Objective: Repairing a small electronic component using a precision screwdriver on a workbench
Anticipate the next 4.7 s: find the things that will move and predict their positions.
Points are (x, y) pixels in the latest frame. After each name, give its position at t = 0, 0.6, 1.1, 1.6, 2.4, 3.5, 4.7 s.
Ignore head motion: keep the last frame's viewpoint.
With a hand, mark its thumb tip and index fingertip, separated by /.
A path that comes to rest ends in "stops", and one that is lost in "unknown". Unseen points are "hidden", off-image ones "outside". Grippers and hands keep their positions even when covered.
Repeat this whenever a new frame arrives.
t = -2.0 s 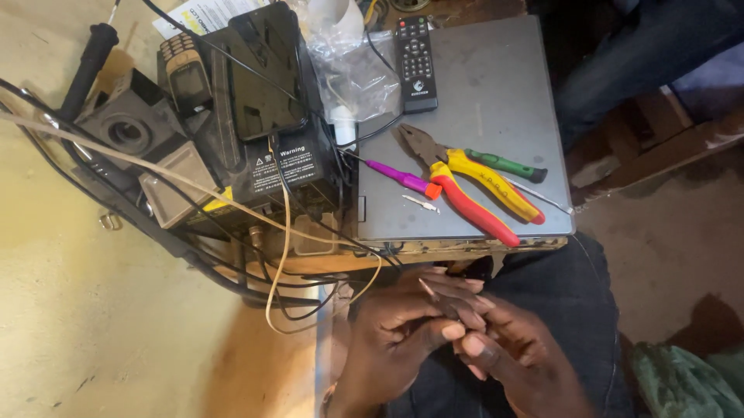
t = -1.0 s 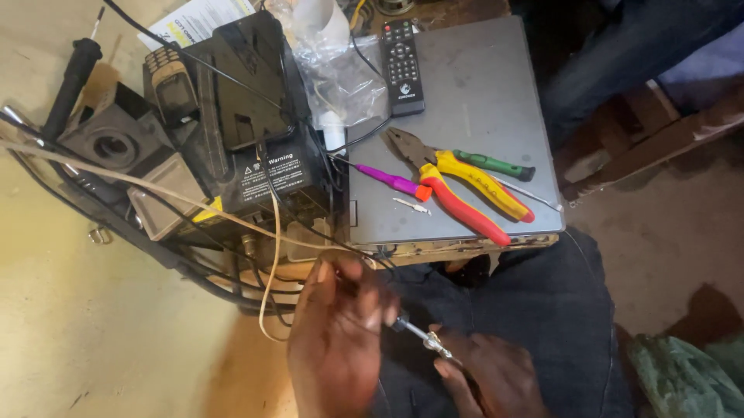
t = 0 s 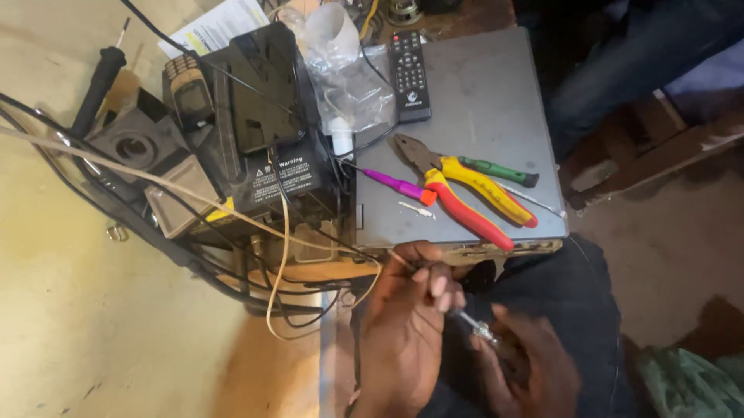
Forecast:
clear-handled tester screwdriver: (486, 333) (474, 383) (481, 331) (456, 359) (457, 343) (448, 362) (477, 339)
soldering iron barrel with tip and black collar: (428, 283) (420, 342) (436, 283) (403, 299) (428, 313) (372, 321) (442, 296)
left hand: (419, 271)/(430, 255) (385, 308)/(386, 343) (410, 273)/(410, 248) (439, 297)/(390, 307) (415, 270)/(388, 299) (389, 321)/(373, 341) (404, 285)/(424, 251)
right hand: (476, 340)/(490, 321) (460, 386)/(470, 377) (481, 346)/(474, 329) (455, 365)/(454, 357) (448, 342)/(451, 340) (447, 381)/(447, 376) (467, 343)/(469, 332)

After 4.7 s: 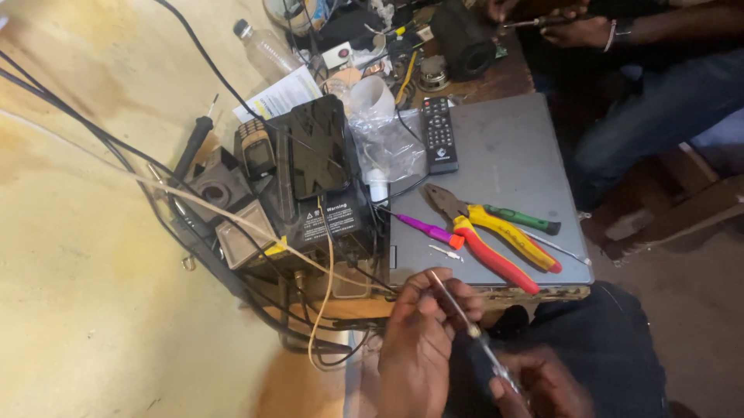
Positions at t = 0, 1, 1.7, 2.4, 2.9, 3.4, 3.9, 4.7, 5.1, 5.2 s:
clear-handled tester screwdriver: (501, 370) (473, 384) (488, 395) (487, 401) (490, 399) (494, 373) (503, 365) (503, 372) (500, 365) (507, 359)
soldering iron barrel with tip and black collar: (465, 319) (421, 337) (424, 324) (426, 312) (429, 317) hidden hidden (416, 289) (406, 287) (413, 291)
small white ceramic heating element: (448, 253) (448, 253) (448, 253) (448, 253) (448, 253) (448, 253) (442, 253) (440, 275) (442, 274) (449, 274)
left hand: (431, 307)/(449, 280) (403, 300)/(400, 330) (383, 284)/(382, 281) (405, 299)/(397, 274) (411, 301)/(403, 275) (391, 288)/(371, 278) (436, 255)/(443, 249) (436, 276)/(434, 274) (445, 281)/(446, 269) (449, 284)/(460, 266)
right hand: (491, 374)/(493, 364) (461, 393)/(445, 368) (498, 386)/(468, 387) (495, 395)/(469, 389) (499, 392)/(477, 383) (502, 372)/(478, 362) (514, 359)/(488, 351) (514, 368)/(480, 357) (511, 366)/(485, 346) (513, 363)/(492, 340)

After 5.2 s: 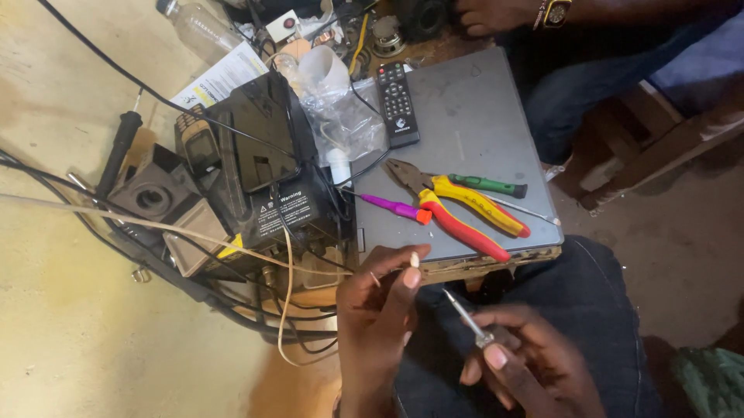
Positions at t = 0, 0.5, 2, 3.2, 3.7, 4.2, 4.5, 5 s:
clear-handled tester screwdriver: (485, 340) (498, 314) (497, 312) (496, 322) (491, 329) (472, 351) (469, 394) outside
soldering iron barrel with tip and black collar: (378, 283) (389, 299) hidden (391, 261) (392, 272) (404, 283) (408, 331) outside
small white ceramic heating element: (415, 261) (433, 285) (444, 286) (407, 239) (404, 239) stops
left hand: (415, 271)/(426, 250) (425, 286)/(442, 268) (436, 289)/(452, 278) (359, 235)/(383, 228) (374, 241)/(385, 235) (384, 253)/(390, 241) (381, 301)/(385, 286) outside
right hand: (490, 345)/(469, 321) (499, 327)/(491, 295) (500, 324)/(489, 290) (498, 338)/(481, 303) (496, 347)/(482, 313) (484, 377)/(463, 340) outside/(457, 383) outside

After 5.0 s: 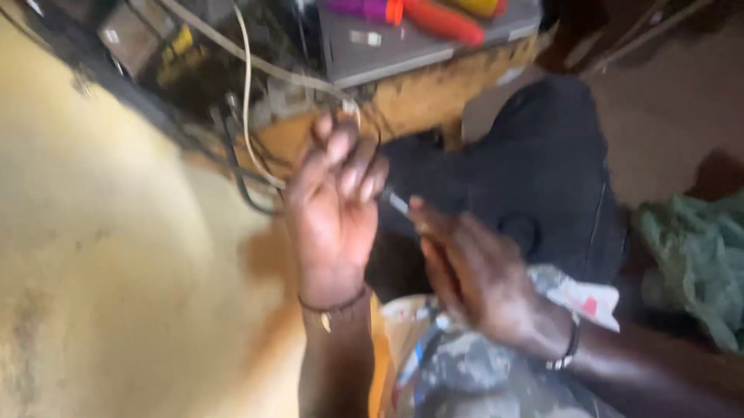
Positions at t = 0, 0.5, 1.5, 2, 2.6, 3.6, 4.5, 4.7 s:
clear-handled tester screwdriver: (416, 219) (424, 200) (420, 242) (436, 309) (454, 252) (423, 290) (419, 289) (423, 269)
soldering iron barrel with tip and black collar: (374, 182) (398, 152) (402, 209) (383, 289) (432, 212) (393, 270) (396, 257) (380, 226)
left hand: (335, 158)/(328, 137) (352, 101)/(364, 124) (320, 138)/(338, 175) (328, 258)/(294, 265) (344, 196)/(358, 169) (331, 233)/(299, 261) (325, 228)/(315, 229) (289, 218)/(324, 176)
right hand: (427, 253)/(416, 213) (437, 231)/(426, 195) (428, 267)/(419, 226) (440, 321)/(415, 286) (465, 266)/(429, 242) (433, 309)/(413, 286) (434, 290)/(411, 307) (423, 285)/(402, 277)

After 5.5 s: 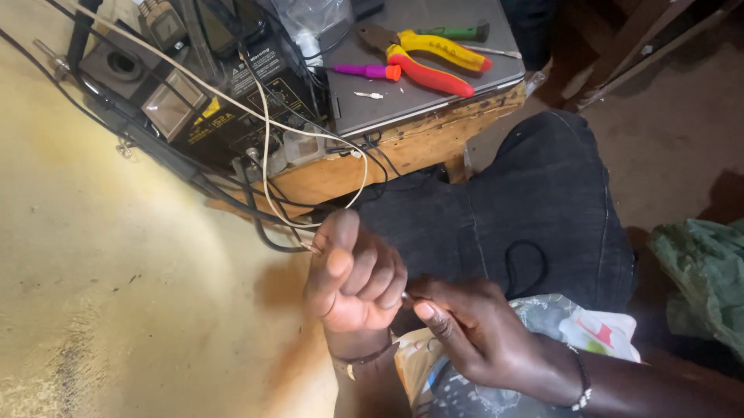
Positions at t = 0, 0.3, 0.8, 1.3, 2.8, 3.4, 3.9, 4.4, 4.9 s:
clear-handled tester screwdriver: (409, 298) (415, 316) (411, 327) (421, 293) hidden (409, 336) (408, 323) (403, 303) (391, 288)
left hand: (337, 258)/(339, 263) (299, 308)/(325, 289) (294, 309)/(327, 316) (363, 225)/(365, 268) (332, 307)/(370, 315) (332, 233)/(332, 208) (324, 229)/(329, 208) (330, 224)/(329, 202) (329, 232)/(318, 209)
right hand: (419, 311)/(401, 315) (422, 307)/(416, 336) (416, 321)/(443, 359) (414, 302)/(414, 307) (419, 342)/(427, 375) (404, 334)/(370, 340) (398, 319)/(371, 335) (391, 296)/(377, 323) (387, 296)/(389, 321)

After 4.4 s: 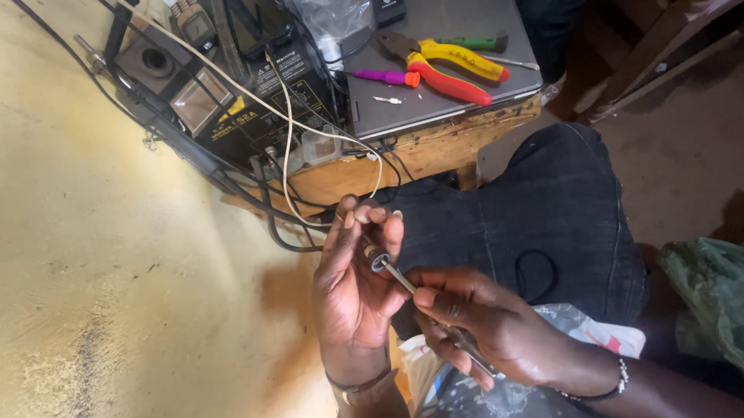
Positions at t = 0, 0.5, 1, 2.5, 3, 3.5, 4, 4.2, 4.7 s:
clear-handled tester screwdriver: (425, 302) (413, 288) (438, 183) (391, 62) stops
soldering iron barrel with tip and black collar: (375, 257) (375, 257) (313, 239) (339, 240) (346, 255) (352, 256) (347, 249) stops
small white ceramic heating element: (387, 100) (387, 100) (387, 100) (391, 225) (378, 272) (378, 259) (367, 252) (363, 253) (369, 251)
left hand: (353, 223)/(353, 202) (353, 230)/(343, 208) (293, 236)/(280, 219) (309, 236)/(320, 220) (313, 236)/(335, 226) (317, 235)/(336, 230) (314, 239)/(320, 224) (312, 239)/(316, 218) (323, 244)/(316, 235)
right hand: (413, 294)/(398, 321) (409, 295)/(409, 320) (428, 202)/(428, 187) (410, 219)/(417, 222) (400, 292)/(412, 276) (389, 278)/(401, 269) (380, 271)/(377, 247) (363, 279)/(371, 246) (373, 266)/(375, 235)

